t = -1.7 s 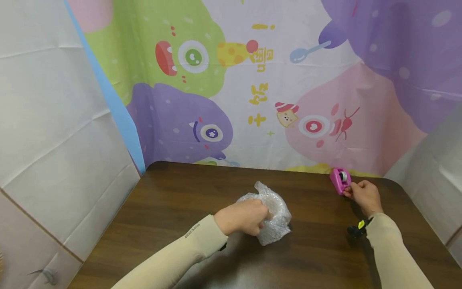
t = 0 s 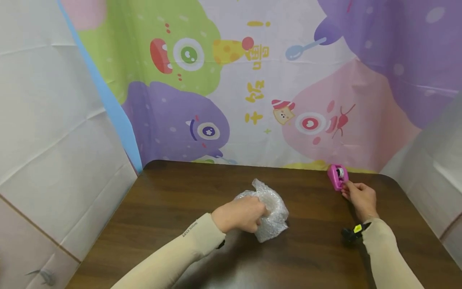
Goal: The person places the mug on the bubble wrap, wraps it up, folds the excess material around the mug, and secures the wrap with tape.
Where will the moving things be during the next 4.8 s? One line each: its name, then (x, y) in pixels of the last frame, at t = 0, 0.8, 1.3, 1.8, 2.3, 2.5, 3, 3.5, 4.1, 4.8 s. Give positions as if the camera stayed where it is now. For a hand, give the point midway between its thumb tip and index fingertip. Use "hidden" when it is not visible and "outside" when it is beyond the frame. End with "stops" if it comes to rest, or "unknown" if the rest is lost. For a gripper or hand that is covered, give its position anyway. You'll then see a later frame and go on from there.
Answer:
right hand: (337, 181) (338, 183) (339, 185) (338, 188) (343, 191) (346, 188) (341, 184) (338, 185) (339, 183) (339, 180)

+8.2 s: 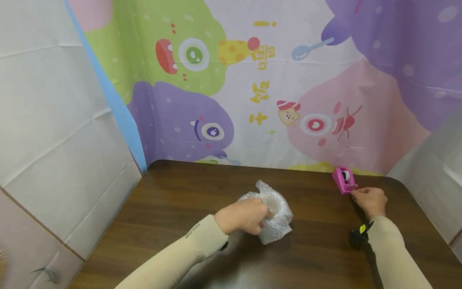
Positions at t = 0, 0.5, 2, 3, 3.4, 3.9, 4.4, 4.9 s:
strip of clear tape: (352, 189) (351, 189) (338, 192) (316, 192) (314, 191) (308, 195) (303, 196) (293, 203)
right hand: (345, 191) (344, 191) (329, 191) (310, 190) (307, 190) (302, 191) (296, 195) (288, 201)

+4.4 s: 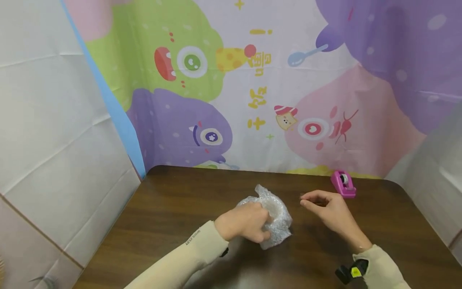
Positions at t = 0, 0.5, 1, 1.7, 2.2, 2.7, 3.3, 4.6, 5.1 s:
strip of clear tape: (301, 200) (292, 206) (286, 214) (281, 218) stops
left hand: (260, 226) (263, 227) (263, 227) (267, 225) (268, 224) (268, 220) (264, 219) (268, 224) (268, 224)
right hand: (295, 198) (287, 205) (281, 211) (278, 214) stops

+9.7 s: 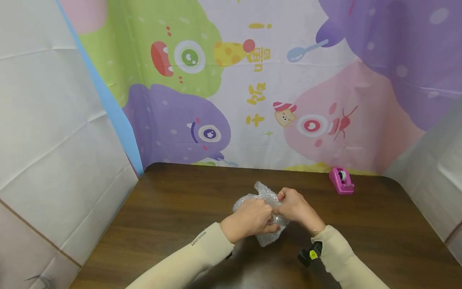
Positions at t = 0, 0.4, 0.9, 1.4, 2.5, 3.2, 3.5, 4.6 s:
left hand: (266, 222) (266, 221) (266, 221) (271, 215) (269, 218) (269, 221) (265, 222) (287, 222)
right hand: (272, 204) (272, 205) (270, 203) (269, 193) (267, 193) (276, 200) (280, 204) (267, 188)

